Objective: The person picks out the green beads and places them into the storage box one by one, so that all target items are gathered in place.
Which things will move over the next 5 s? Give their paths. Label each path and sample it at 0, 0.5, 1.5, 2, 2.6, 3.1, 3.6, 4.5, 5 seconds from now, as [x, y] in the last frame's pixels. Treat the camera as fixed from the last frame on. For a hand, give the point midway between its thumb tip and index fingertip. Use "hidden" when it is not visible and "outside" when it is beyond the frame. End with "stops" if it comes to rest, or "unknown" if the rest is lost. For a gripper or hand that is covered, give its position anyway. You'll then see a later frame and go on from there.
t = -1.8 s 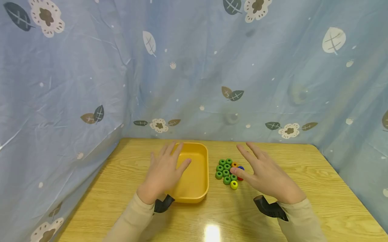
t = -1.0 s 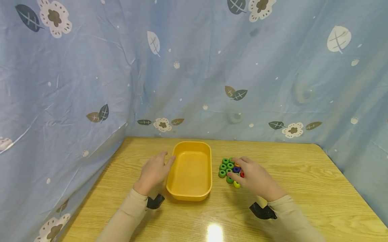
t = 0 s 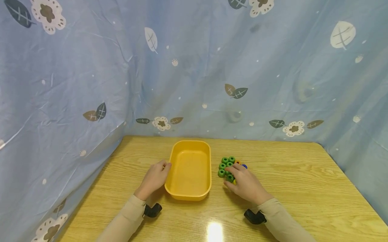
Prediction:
green bead: [230, 177] [229, 179] [226, 182] [222, 178] [215, 165] [202, 153] [191, 150] [183, 156] [182, 158]
right hand: [225, 178] [226, 181] [223, 185] [220, 181] [212, 168] [200, 155] [187, 152] [181, 160] [181, 157]

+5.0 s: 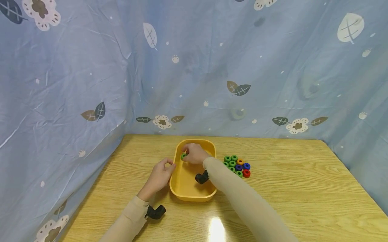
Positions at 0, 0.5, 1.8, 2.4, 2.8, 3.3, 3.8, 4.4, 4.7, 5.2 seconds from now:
right hand: [182, 156] [183, 155] [215, 164] [232, 167] [237, 171] [237, 175] [236, 176] [235, 181] [234, 179] [230, 177]

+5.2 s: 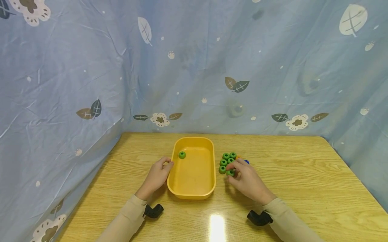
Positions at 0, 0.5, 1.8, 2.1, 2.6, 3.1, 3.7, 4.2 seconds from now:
green bead: [230, 173] [222, 171] [190, 149] [190, 152] [189, 154] stops
right hand: [228, 175] [221, 173] [187, 152] [186, 155] [187, 157] [186, 156] [185, 155] [192, 162]

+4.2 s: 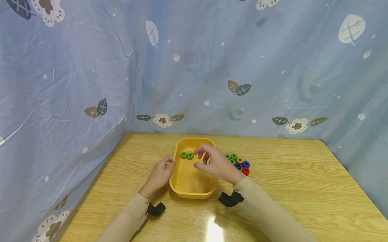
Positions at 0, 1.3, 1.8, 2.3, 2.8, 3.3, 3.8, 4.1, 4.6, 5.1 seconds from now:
green bead: hidden [223, 170] [223, 170] [224, 171] [224, 172] [225, 176] [225, 179] [225, 175] [223, 167] [209, 161]
right hand: [195, 161] [226, 168] [223, 170] [221, 173] [220, 175] [221, 180] [222, 182] [223, 177] [221, 169] [207, 163]

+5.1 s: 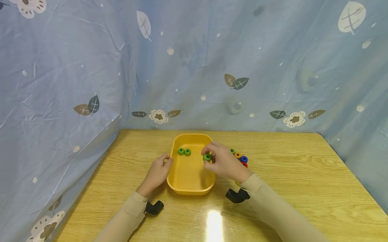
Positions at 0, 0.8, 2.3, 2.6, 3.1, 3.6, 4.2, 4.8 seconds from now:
green bead: [207, 158] [187, 153] [180, 157] stops
right hand: [205, 160] [184, 156] [179, 155] [181, 153] [185, 155] [195, 160] [218, 160] [226, 164]

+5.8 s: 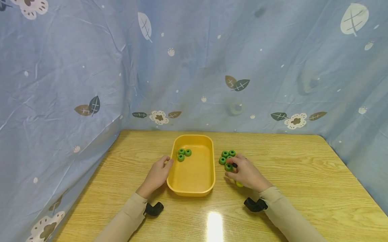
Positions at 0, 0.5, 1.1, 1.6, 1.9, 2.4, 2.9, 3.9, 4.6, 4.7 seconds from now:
green bead: [229, 167] [228, 173] [229, 170] [223, 166] [217, 164] [203, 157] [191, 152] [187, 156] stops
right hand: [226, 169] [227, 175] [228, 172] [223, 169] [216, 166] [201, 159] [189, 153] [186, 158] [187, 156] [188, 154]

